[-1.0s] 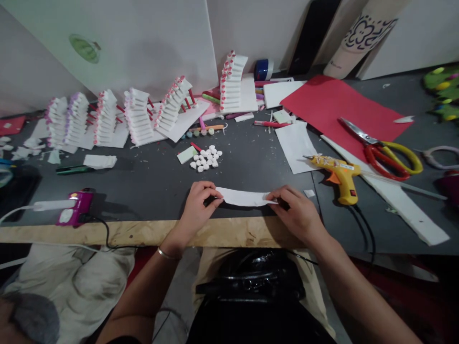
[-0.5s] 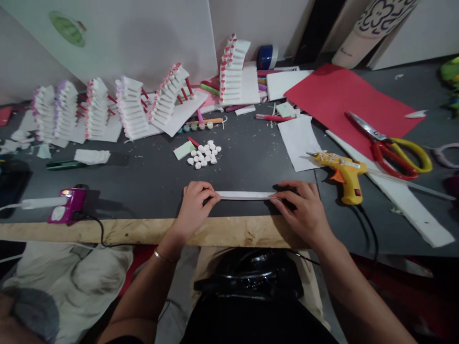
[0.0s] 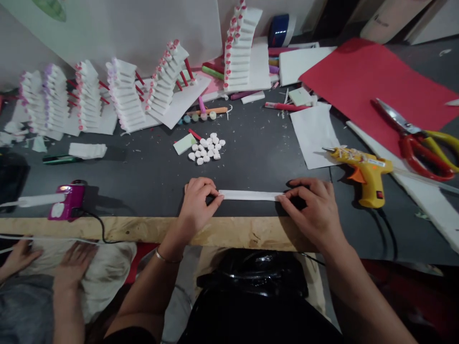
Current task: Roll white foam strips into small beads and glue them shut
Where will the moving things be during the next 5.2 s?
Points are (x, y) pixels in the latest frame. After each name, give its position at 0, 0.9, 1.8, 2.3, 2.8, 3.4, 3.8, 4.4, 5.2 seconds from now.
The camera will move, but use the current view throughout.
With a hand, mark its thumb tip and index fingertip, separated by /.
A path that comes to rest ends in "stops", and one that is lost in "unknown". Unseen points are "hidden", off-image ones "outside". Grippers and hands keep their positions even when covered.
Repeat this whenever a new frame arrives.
left hand: (220, 195)/(216, 200) (238, 209)/(248, 199) (244, 216)/(247, 203) (239, 200)/(237, 203) (238, 198)/(237, 200) (232, 199)/(227, 201) (230, 198)/(225, 200) (224, 197)/(220, 200) (222, 197)/(229, 200)
right hand: (280, 196)/(285, 199) (281, 203)/(273, 200) (277, 214)/(260, 204) (264, 202)/(263, 202) (263, 199)/(262, 201) (267, 199)/(267, 200) (268, 197)/(275, 199) (276, 197)/(277, 198) (276, 196)/(271, 198)

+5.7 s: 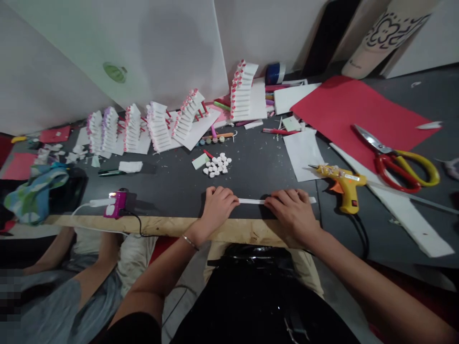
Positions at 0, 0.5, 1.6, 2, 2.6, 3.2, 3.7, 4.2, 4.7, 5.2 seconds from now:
white foam strip: (252, 201) (252, 200) (253, 202) (253, 191) (249, 137) (242, 168) (238, 166) (239, 156) (240, 142) (239, 145)
left hand: (239, 202)/(237, 204) (238, 197)/(235, 201) (240, 201)/(242, 202) (239, 201)/(239, 205) (239, 161)/(239, 164) (242, 150)/(244, 154) (233, 148)/(235, 152) (234, 138)/(228, 141) (239, 122)/(232, 128) (234, 122)/(230, 129)
right hand: (267, 202)/(267, 202) (267, 196)/(270, 200) (272, 203)/(268, 210) (270, 181)/(269, 186) (240, 154)/(240, 158) (242, 175)/(244, 184) (233, 172)/(242, 178) (236, 162)/(244, 170) (239, 150)/(245, 159) (238, 153)/(243, 161)

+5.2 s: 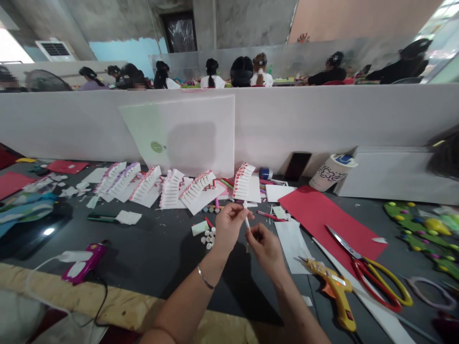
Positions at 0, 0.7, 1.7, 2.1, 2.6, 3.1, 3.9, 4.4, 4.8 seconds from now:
white foam strip: (248, 226) (248, 236) (266, 275) (261, 263) (263, 242) (294, 238) (301, 265) (288, 245) (277, 236)
left hand: (248, 210)/(243, 212) (249, 209)/(246, 212) (247, 237)/(246, 239) (252, 231)/(249, 224) (273, 235)/(270, 230) (274, 251)/(266, 244) (265, 269)/(256, 257) (266, 261)/(262, 262) (265, 261)/(257, 260)
right hand: (245, 232)/(249, 240) (244, 240)/(249, 248) (268, 280)/(273, 293) (258, 267)/(266, 280) (257, 247)/(263, 259) (282, 244)/(278, 248) (281, 265)/(279, 265) (276, 249)/(274, 253) (268, 240)/(268, 247)

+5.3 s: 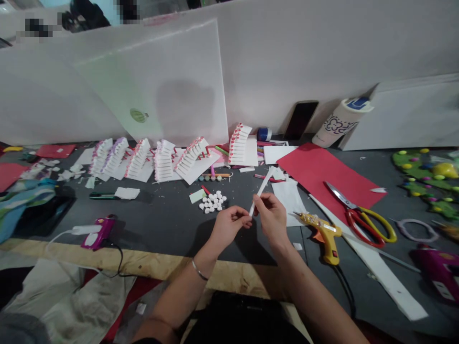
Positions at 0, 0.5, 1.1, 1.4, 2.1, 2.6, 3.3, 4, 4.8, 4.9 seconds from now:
white foam strip: (261, 190) (251, 186) (240, 177) (240, 171) (239, 174) (239, 175) (241, 172) (235, 180) (240, 180) (239, 179)
left hand: (254, 217)/(248, 218) (252, 205)/(249, 208) (238, 170)/(233, 172) (237, 171)/(233, 173) (240, 176)/(236, 166) (235, 175)/(237, 170) (239, 177)/(244, 169) (237, 182)/(233, 183) (237, 180)/(244, 179) (235, 179)/(242, 178)
right hand: (255, 195)/(257, 202) (247, 194)/(258, 191) (244, 180)/(242, 184) (244, 179)/(242, 174) (244, 180)/(239, 179) (242, 179)/(238, 180) (245, 177)/(241, 179) (240, 184)/(236, 185) (242, 180)/(243, 187) (242, 180)/(243, 187)

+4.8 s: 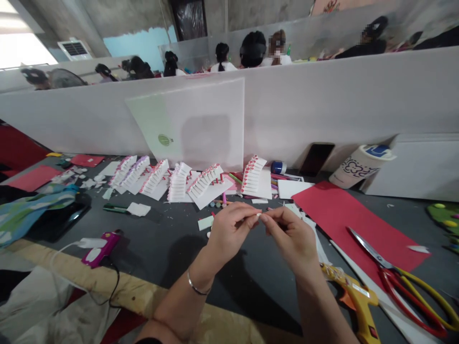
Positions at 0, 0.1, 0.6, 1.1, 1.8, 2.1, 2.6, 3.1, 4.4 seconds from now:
white foam strip: (259, 216) (258, 215) (257, 218) (256, 220) (256, 226) (258, 223) (255, 224) (259, 226) (258, 221)
left hand: (257, 217)/(264, 216) (255, 215)/(262, 214) (260, 221)/(258, 216) (260, 223)/(256, 223) (256, 232)/(257, 230) (256, 224)/(265, 220) (258, 226)/(256, 226) (261, 235)/(257, 231) (259, 224)/(259, 222)
right hand: (262, 216)/(262, 223) (262, 217)/(261, 223) (262, 222)/(257, 222) (264, 224)/(256, 226) (258, 226)/(256, 229) (260, 223)/(258, 228) (263, 228)/(257, 227) (260, 227)/(257, 231) (267, 224)/(260, 226)

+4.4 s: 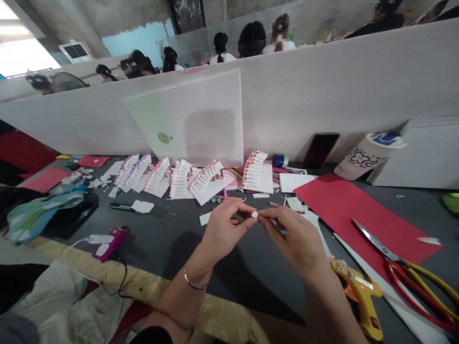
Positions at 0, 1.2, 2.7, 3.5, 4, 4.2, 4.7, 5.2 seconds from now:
left hand: (255, 219)/(256, 216) (257, 218)/(264, 210) (258, 221)/(265, 210) (252, 222)/(250, 224) (256, 223)/(260, 215) (259, 222)/(266, 214) (260, 224)/(261, 215) (259, 222)/(256, 216)

